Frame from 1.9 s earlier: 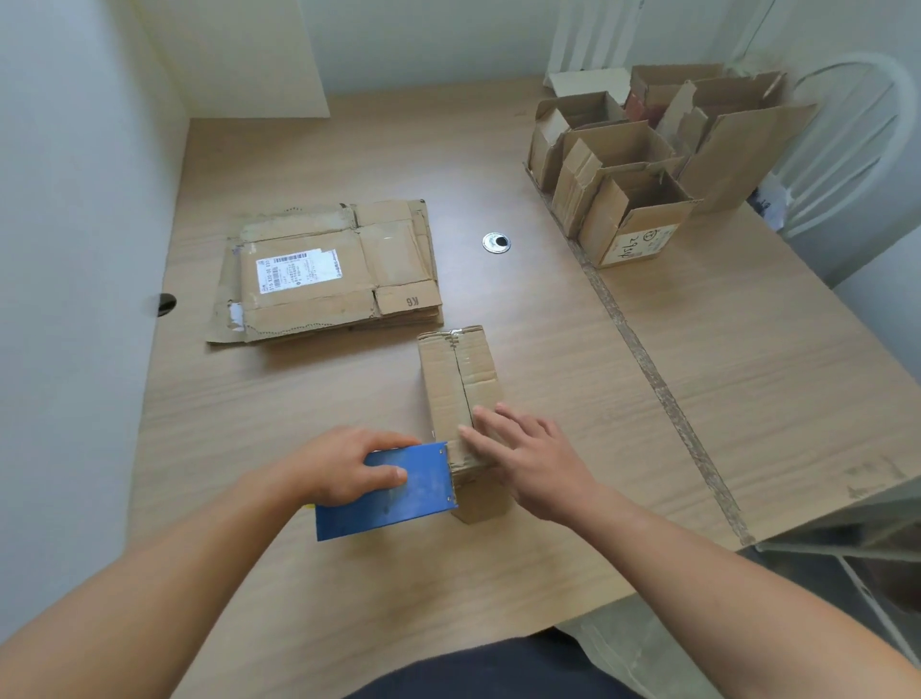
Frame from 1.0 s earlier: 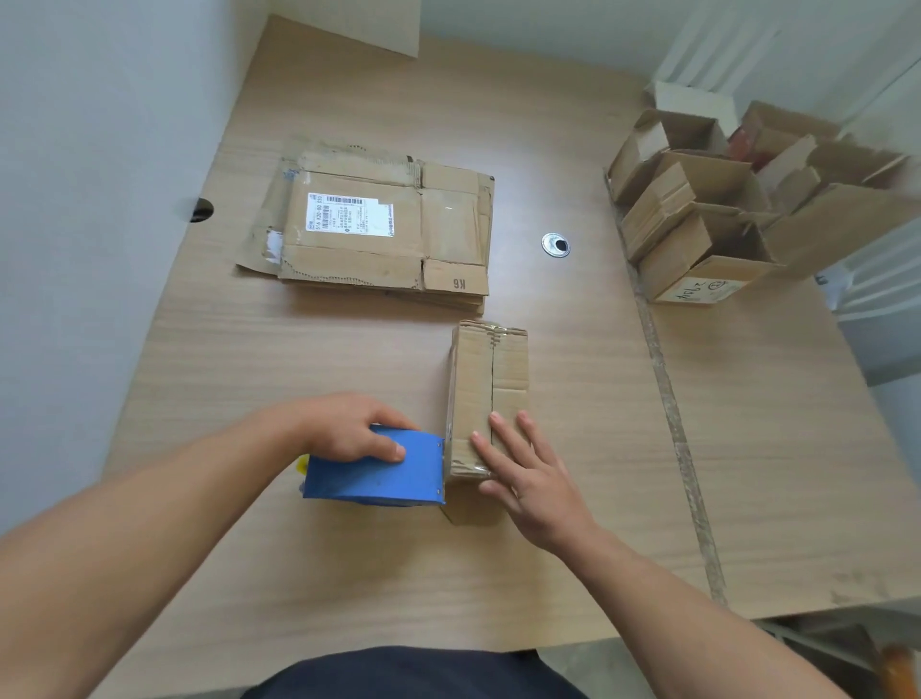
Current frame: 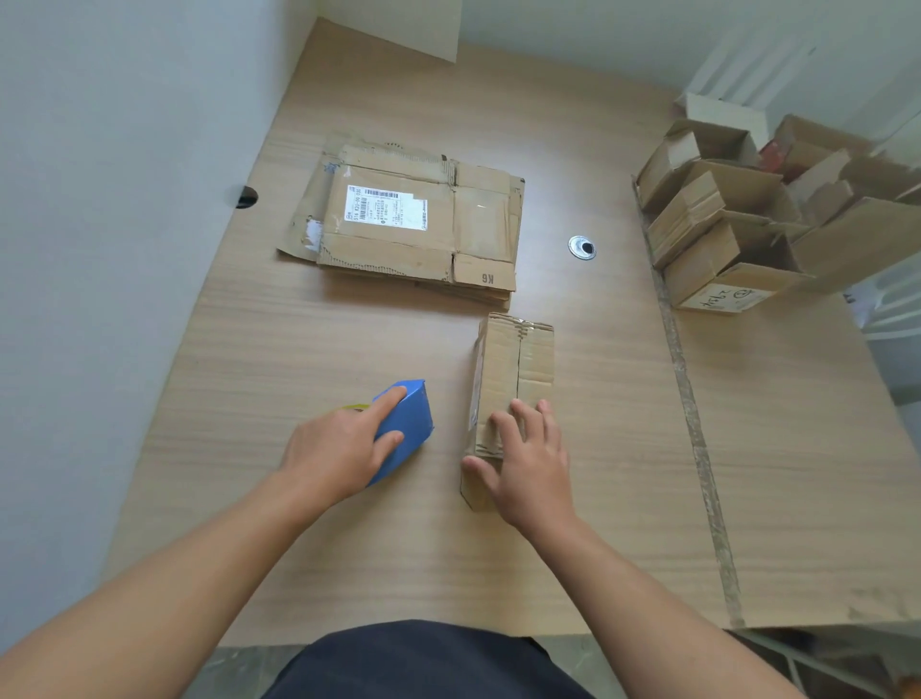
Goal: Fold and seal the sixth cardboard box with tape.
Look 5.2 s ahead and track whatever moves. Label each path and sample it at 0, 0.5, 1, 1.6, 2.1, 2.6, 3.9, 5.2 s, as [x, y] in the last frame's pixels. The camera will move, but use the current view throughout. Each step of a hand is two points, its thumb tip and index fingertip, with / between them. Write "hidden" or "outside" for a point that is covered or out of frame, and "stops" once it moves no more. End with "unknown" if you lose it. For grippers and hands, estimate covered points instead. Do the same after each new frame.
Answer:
blue tape dispenser: [394, 428] [392, 430] [391, 432] [391, 435] [387, 440] [391, 425] [398, 401] [422, 425]
small narrow cardboard box with printed text: [511, 398] [511, 398] [511, 398] [511, 398] [511, 398] [511, 398] [551, 423] [508, 401]
left hand: [396, 421]/[399, 377] [396, 420]/[399, 378] [395, 419]/[398, 378] [395, 418]/[398, 375] [389, 422]/[392, 378] [394, 408]/[398, 363] [399, 395]/[412, 339] [420, 458]/[450, 427]
right hand: [466, 460]/[491, 426] [467, 442]/[496, 416] [470, 460]/[493, 414] [485, 454]/[492, 414] [510, 477]/[502, 440] [480, 413]/[511, 363] [497, 452]/[505, 397] [495, 428]/[495, 379]

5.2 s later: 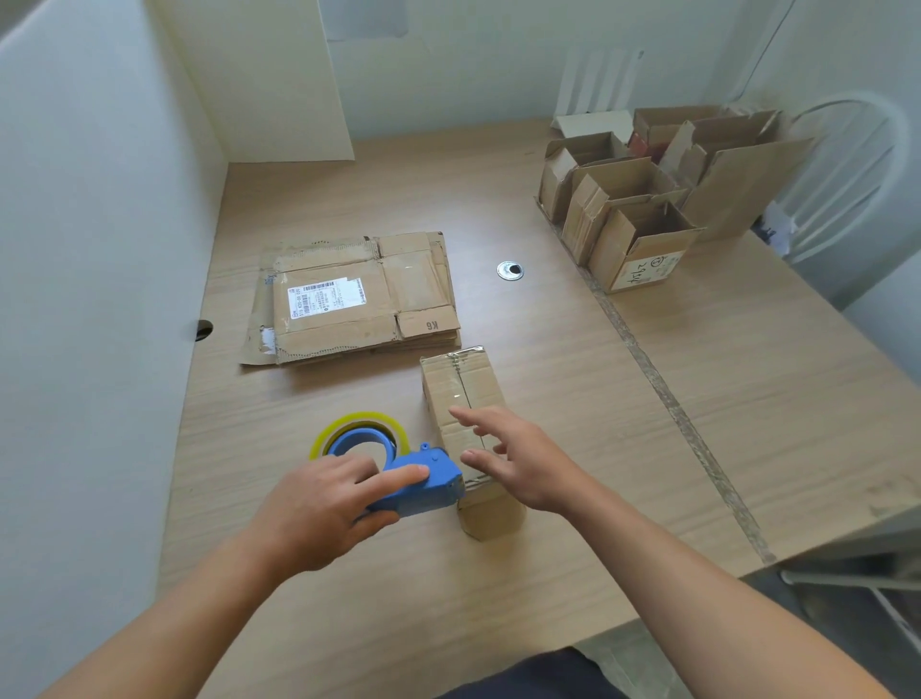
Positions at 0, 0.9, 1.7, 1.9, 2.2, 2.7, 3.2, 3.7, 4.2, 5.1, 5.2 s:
blue tape dispenser: [391, 468] [394, 522] [409, 514] [412, 512] [408, 513] [408, 510] [408, 505] [384, 491] [385, 491] [395, 504] [380, 505]
left hand: [397, 498]/[419, 462] [401, 508]/[424, 468] [423, 499]/[438, 475] [425, 497]/[440, 473] [422, 494]/[439, 468] [423, 493]/[439, 463] [420, 492]/[438, 460] [392, 493]/[416, 464] [413, 482]/[428, 466] [416, 469]/[417, 464] [402, 471]/[403, 458]
right hand: [464, 450]/[451, 407] [543, 451]/[555, 466] [527, 466]/[526, 490] [529, 462]/[536, 477] [533, 467]/[530, 489] [517, 476]/[523, 479] [502, 474]/[476, 443] [496, 466]/[480, 443] [495, 466]/[478, 445] [469, 494]/[477, 451] [453, 499]/[476, 458]

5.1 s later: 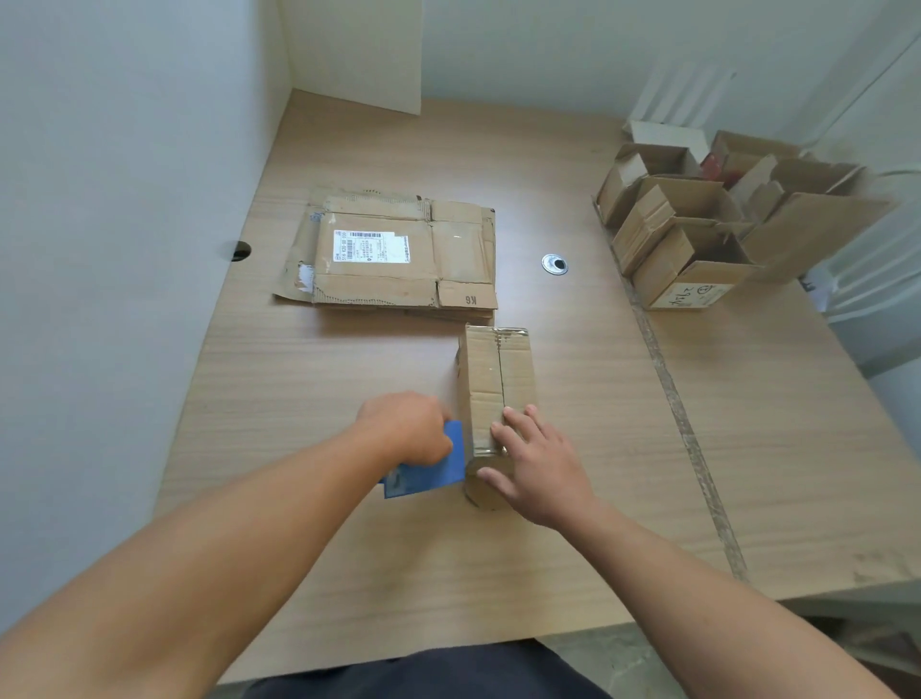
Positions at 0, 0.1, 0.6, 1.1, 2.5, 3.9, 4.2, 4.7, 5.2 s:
blue tape dispenser: [424, 464] [410, 463] [363, 442] [359, 438] [345, 443] stops
small narrow cardboard box with printed text: [497, 401] [497, 401] [497, 401] [498, 397] [518, 402] [563, 394] [557, 391] [595, 388] [603, 403]
left hand: [437, 436]/[436, 431] [423, 435]/[424, 423] [387, 445]/[384, 393] [383, 465]/[389, 403] [499, 435]/[486, 422] [499, 406]/[509, 366] [484, 401]/[491, 364] [535, 389]/[531, 347] [561, 368]/[541, 327]
right hand: [480, 472]/[495, 433] [465, 473]/[493, 440] [470, 469]/[493, 442] [472, 470]/[491, 441] [546, 435]/[541, 434] [630, 338]/[675, 305] [648, 352]/[644, 349] [706, 372]/[701, 356] [645, 458]/[725, 363]

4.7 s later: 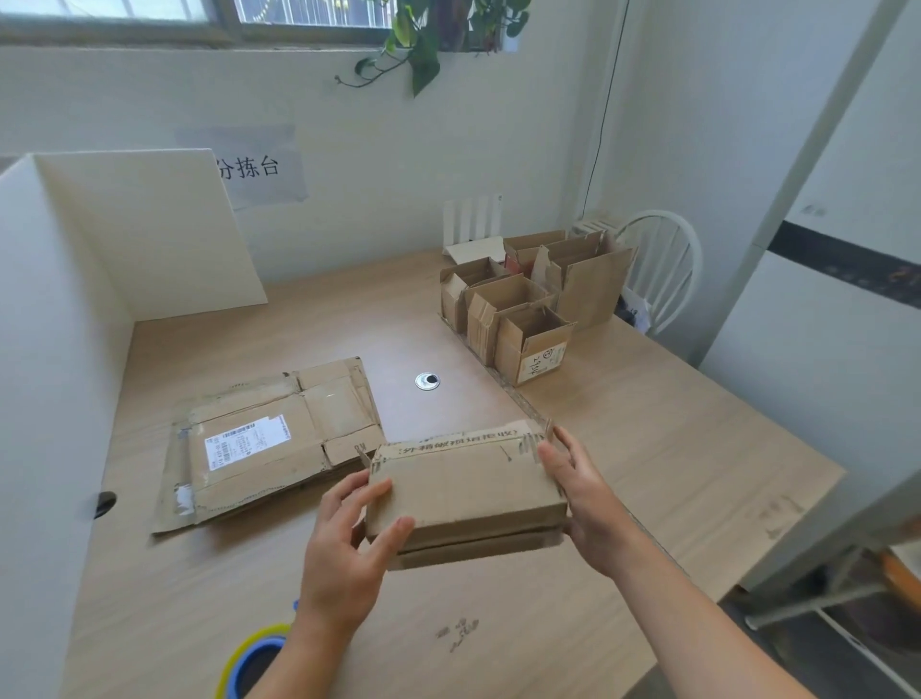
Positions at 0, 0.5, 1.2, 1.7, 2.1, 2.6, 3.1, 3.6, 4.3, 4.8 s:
small narrow cardboard box with printed text: [466, 493] [482, 500] [539, 471] [535, 477] [536, 476] [540, 460] [598, 422] [656, 338] [613, 321] [598, 322]
left hand: [408, 523]/[397, 485] [434, 488]/[408, 458] [493, 506]/[486, 473] [483, 500]/[460, 482] [491, 520]/[470, 504] [497, 485]/[494, 476] [485, 483]/[483, 463] [579, 385]/[573, 376] [599, 340]/[592, 339] [584, 338]/[578, 333]
right hand: [534, 443]/[537, 425] [536, 532]/[550, 426] [571, 438]/[565, 438] [558, 416]/[566, 433] [607, 454]/[593, 438] [595, 474]/[594, 432] [647, 426]/[652, 400] [690, 341]/[701, 320] [643, 327]/[645, 306] [632, 324]/[638, 307]

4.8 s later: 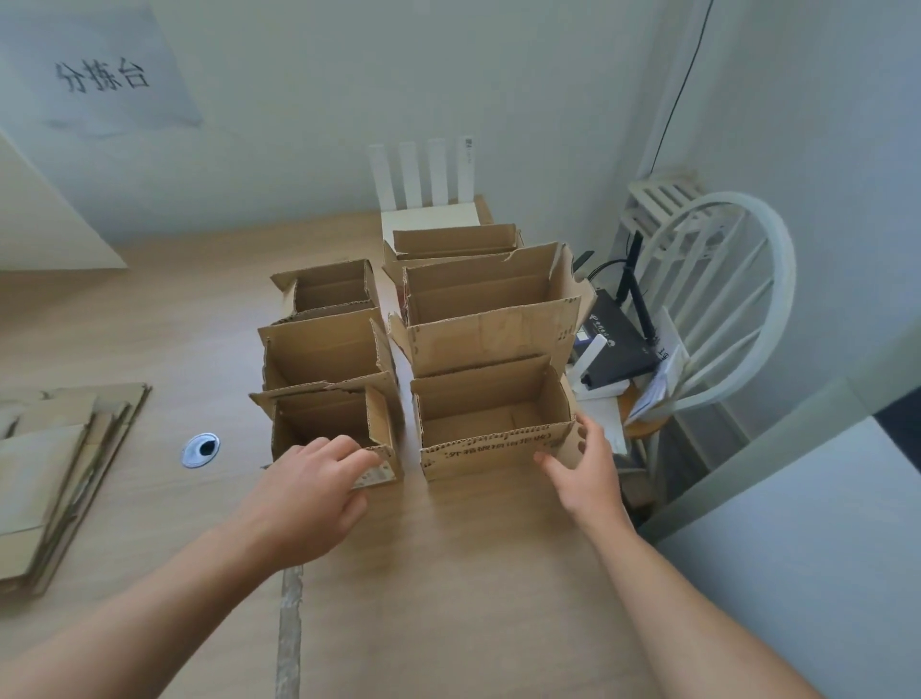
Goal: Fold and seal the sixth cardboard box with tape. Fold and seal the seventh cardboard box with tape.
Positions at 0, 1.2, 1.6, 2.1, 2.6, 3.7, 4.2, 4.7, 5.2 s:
cardboard box with white shipping label: [43, 483] [43, 483] [43, 483] [75, 478] [114, 502] outside outside outside outside
left hand: [357, 496]/[373, 471] outside outside outside outside outside outside outside outside
right hand: [536, 448]/[575, 410] outside outside outside/[21, 488] [25, 523]/[81, 511] outside outside outside outside

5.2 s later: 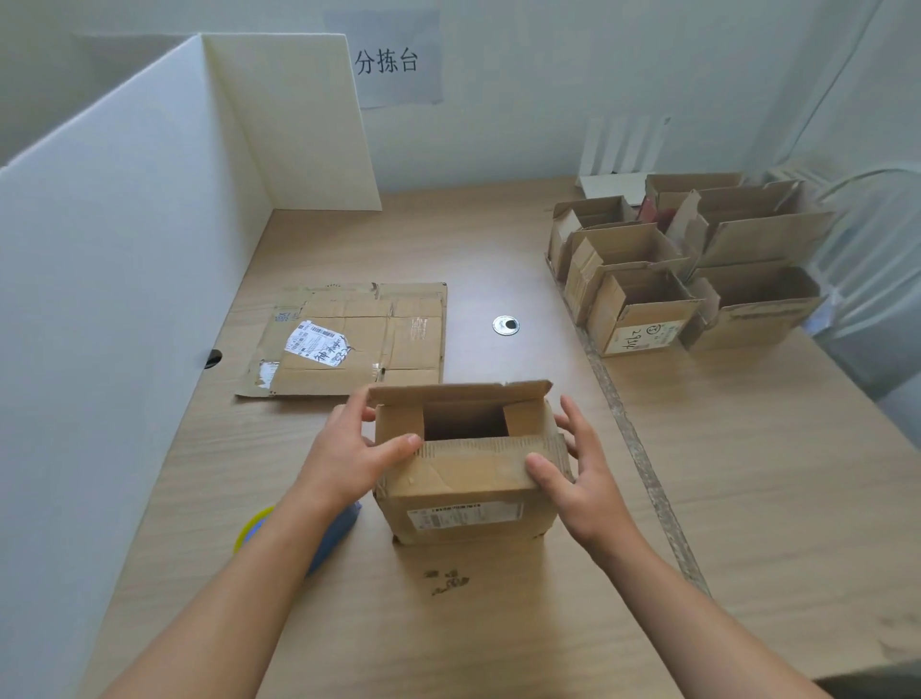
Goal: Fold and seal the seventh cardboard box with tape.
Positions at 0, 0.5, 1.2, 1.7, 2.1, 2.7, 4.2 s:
blue tape dispenser: [299, 536] [299, 536] [299, 536] [299, 536] [301, 528] [300, 525] [422, 451]
cardboard box with white shipping label: [466, 464] [478, 457] [463, 488] [463, 487] [456, 489] [452, 488] [487, 483]
left hand: [420, 438]/[394, 389] [412, 432]/[399, 397] [415, 487]/[397, 446] [412, 478]/[400, 448] [326, 531]/[316, 478] [311, 527]/[303, 472] [426, 479]/[453, 437]
right hand: [527, 454]/[561, 394] [536, 418]/[554, 380] [516, 466]/[518, 426] [454, 471]/[449, 441] [453, 470]/[449, 447] [451, 468]/[448, 444] [595, 413]/[595, 425]

